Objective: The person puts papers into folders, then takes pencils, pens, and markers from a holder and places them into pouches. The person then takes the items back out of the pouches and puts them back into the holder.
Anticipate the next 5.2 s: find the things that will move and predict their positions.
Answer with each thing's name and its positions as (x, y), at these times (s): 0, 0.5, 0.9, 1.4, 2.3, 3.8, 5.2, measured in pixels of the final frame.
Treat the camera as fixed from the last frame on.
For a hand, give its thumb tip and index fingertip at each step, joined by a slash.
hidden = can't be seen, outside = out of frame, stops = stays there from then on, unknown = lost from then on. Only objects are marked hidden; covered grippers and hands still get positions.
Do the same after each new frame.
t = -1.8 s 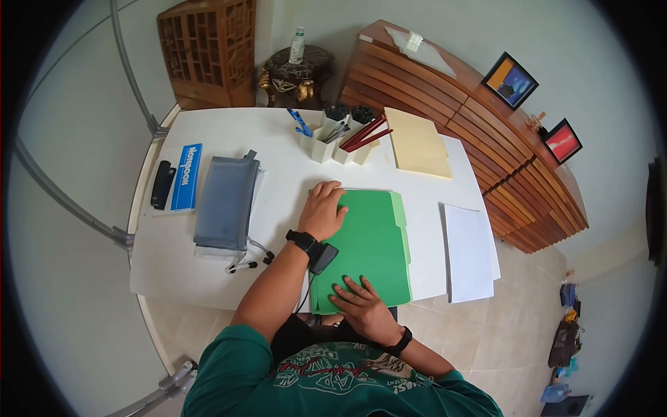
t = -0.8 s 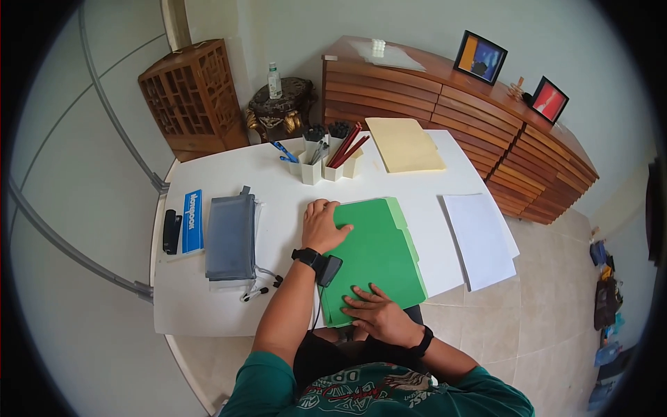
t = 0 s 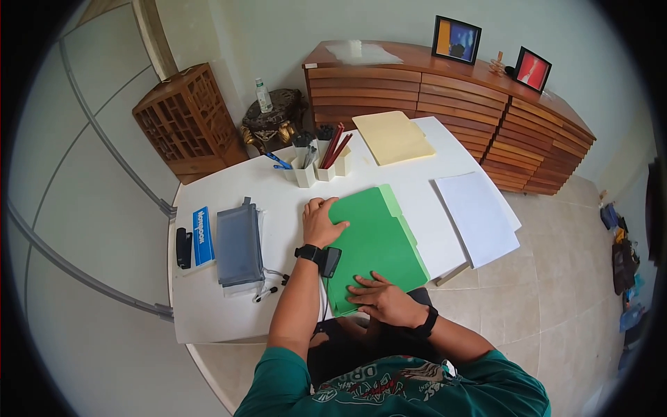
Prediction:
green file folder: (373, 246) (374, 243) (371, 245) (365, 251) (359, 252) (363, 250) hidden
white paper sheets: (476, 218) (476, 218) (476, 218) (477, 216) (479, 200) hidden hidden
manila file folder: (393, 138) (393, 138) (393, 138) (393, 138) (393, 138) (393, 138) (364, 251)
left hand: (345, 224)/(336, 200) (341, 221)/(336, 199) (324, 210)/(322, 204) (304, 203)/(305, 203) (305, 203)/(307, 204) (323, 215)/(325, 211) (334, 219)/(327, 205)
right hand: (362, 312)/(351, 300) (360, 313)/(349, 299) (361, 319)/(349, 302) (493, 225)/(506, 212) (513, 208)/(511, 202) (413, 184)/(406, 164) (378, 307)/(361, 297)

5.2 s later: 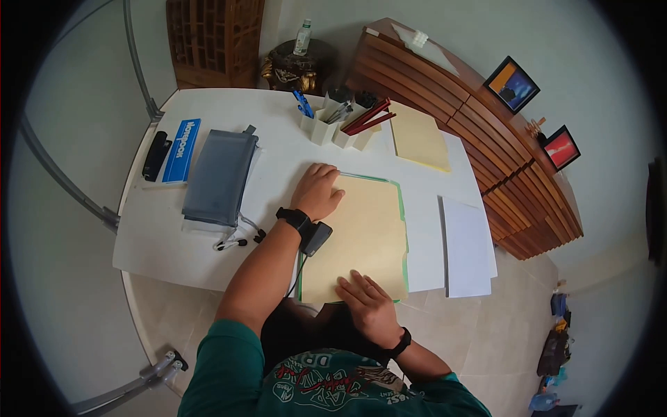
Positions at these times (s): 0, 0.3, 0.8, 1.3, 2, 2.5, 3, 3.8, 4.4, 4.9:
manila file folder: (354, 238) (358, 239) (358, 238) (360, 234) (359, 240) (355, 239) (325, 233) (354, 241) stops
white paper sheets: (466, 247) (466, 247) (466, 247) (466, 247) (472, 246) (488, 229) (376, 233) hidden hidden hidden
left hand: (339, 191)/(337, 173) (341, 195)/(342, 175) (341, 189)/(340, 172) (323, 172)/(326, 168) (319, 162)/(324, 165) (317, 164)/(317, 165) (315, 163)/(315, 164) (327, 182)/(336, 176) (330, 182)/(339, 179) (331, 182)/(340, 179)
right hand: (354, 304)/(341, 288) (351, 304)/(340, 287) (349, 303)/(340, 286) (481, 259)/(493, 250) (477, 271)/(495, 260) (502, 260)/(503, 254) (398, 272)/(396, 246) (381, 312)/(378, 289) (414, 172)/(413, 152) (419, 163)/(416, 157)

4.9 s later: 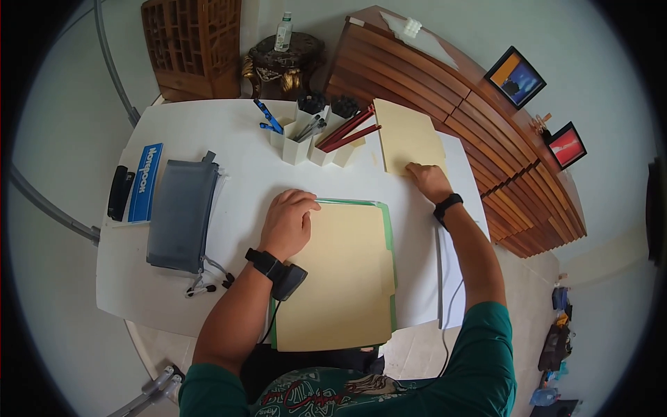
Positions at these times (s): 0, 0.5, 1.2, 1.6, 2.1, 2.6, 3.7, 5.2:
manila file folder: (411, 139) (412, 140) (342, 286) (343, 281) (337, 278) (338, 273) (338, 273) (338, 260)
white paper sheets: (451, 287) (451, 287) (451, 287) (451, 287) (451, 287) (460, 268) (463, 267) (386, 233)
left hand: (305, 214)/(315, 210) (304, 215)/(313, 211) (317, 225)/(318, 206) (318, 227)/(317, 205) (303, 204)/(305, 198) (283, 189)/(288, 189) (281, 187)/(284, 186) (292, 194)/(295, 194)
right hand: (412, 175)/(409, 167) (432, 157)/(426, 152) (338, 361)/(325, 348) (332, 353)/(315, 342) (336, 363)/(325, 350) (476, 290)/(493, 279) (479, 290)/(488, 286) (370, 309)/(376, 279)

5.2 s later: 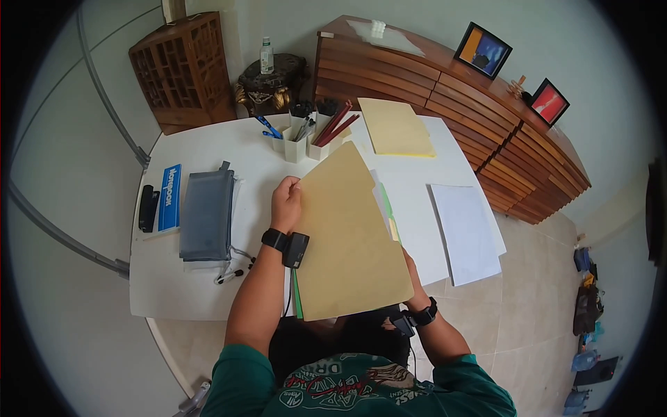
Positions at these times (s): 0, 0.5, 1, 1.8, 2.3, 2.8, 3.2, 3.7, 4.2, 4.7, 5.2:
manila file folder: (347, 238) (350, 249) (350, 249) (348, 252) (348, 248) (345, 247) (345, 247) (345, 247) (345, 247) hidden hidden
white paper sheets: (379, 198) (341, 182) hidden hidden hidden hidden hidden hidden hidden hidden hidden
manila file folder: (396, 128) (396, 128) (396, 128) (396, 128) (396, 128) (396, 128) (392, 124) (394, 123) (394, 217) (359, 245) (359, 243)
left hand: (297, 185)/(300, 185) (312, 197)/(313, 184) (311, 196)/(311, 185) (313, 197)/(312, 188) (313, 195)/(310, 186) (317, 200)/(317, 189) (316, 202)/(318, 193) (317, 201)/(318, 195) (309, 190)/(311, 184) (325, 208)/(320, 185) (322, 202)/(318, 184)
right hand: (378, 266)/(380, 242) (379, 274)/(374, 255) (394, 280)/(400, 247) (377, 325)/(376, 279) (364, 309)/(369, 267) (393, 238)/(389, 201) (376, 158)/(380, 137) (395, 143)/(390, 141) (395, 278)/(380, 263) (345, 310)/(329, 293) (345, 312)/(329, 295)

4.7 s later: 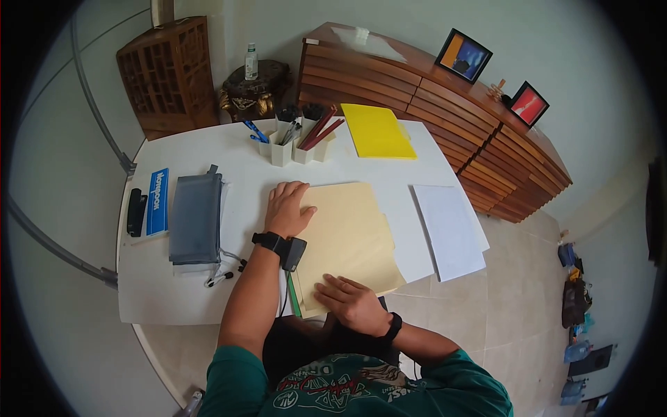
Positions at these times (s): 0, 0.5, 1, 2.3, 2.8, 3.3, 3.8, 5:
manila file folder: (346, 245) (346, 243) (342, 245) (343, 245) (343, 244) (344, 244) (332, 246) (340, 238)
white paper sheets: (449, 230) (449, 230) (445, 229) (445, 230) (446, 230) (446, 228) (459, 218) (346, 305)
left hand: (312, 209)/(307, 188) (309, 204)/(305, 187) (303, 201)/(311, 184) (298, 198)/(300, 189) (298, 199)/(300, 189) (298, 198)/(300, 189) (280, 183)/(281, 181) (293, 192)/(295, 182)
right hand: (336, 308)/(320, 292) (336, 310)/(320, 293) (461, 241)/(472, 224) (458, 236)/(473, 220) (458, 236)/(476, 222) (459, 236)/(478, 222) (489, 221)/(485, 216) (366, 238)/(365, 224)

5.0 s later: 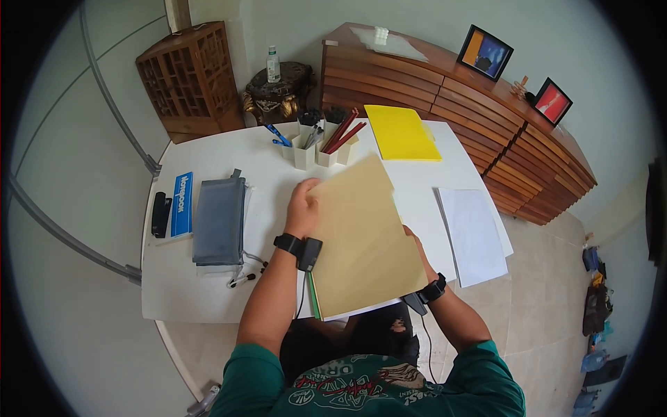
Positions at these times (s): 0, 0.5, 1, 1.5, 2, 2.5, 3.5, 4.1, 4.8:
yellow file folder: (402, 133) (402, 133) (399, 131) (402, 128) (434, 149) (361, 249) (355, 240) (358, 247) (324, 233)
white paper sheets: (472, 236) (472, 236) (472, 236) (472, 236) (472, 236) (472, 236) (471, 235) (476, 229) (366, 243)
left hand: (315, 195)/(318, 186) (324, 206)/(329, 198) (322, 207)/(327, 198) (322, 206)/(328, 197) (322, 205)/(328, 198) (331, 208)/(325, 189) (303, 190)/(307, 186) (305, 187)/(301, 186) (303, 186)/(303, 183)
right hand: (388, 242)/(387, 228) (420, 199)/(419, 188) (421, 154)/(439, 152) (423, 151)/(438, 148) (480, 190)/(477, 186) (407, 282)/(417, 260) (488, 251)/(500, 241) (504, 242)/(503, 234) (397, 260)/(396, 236)

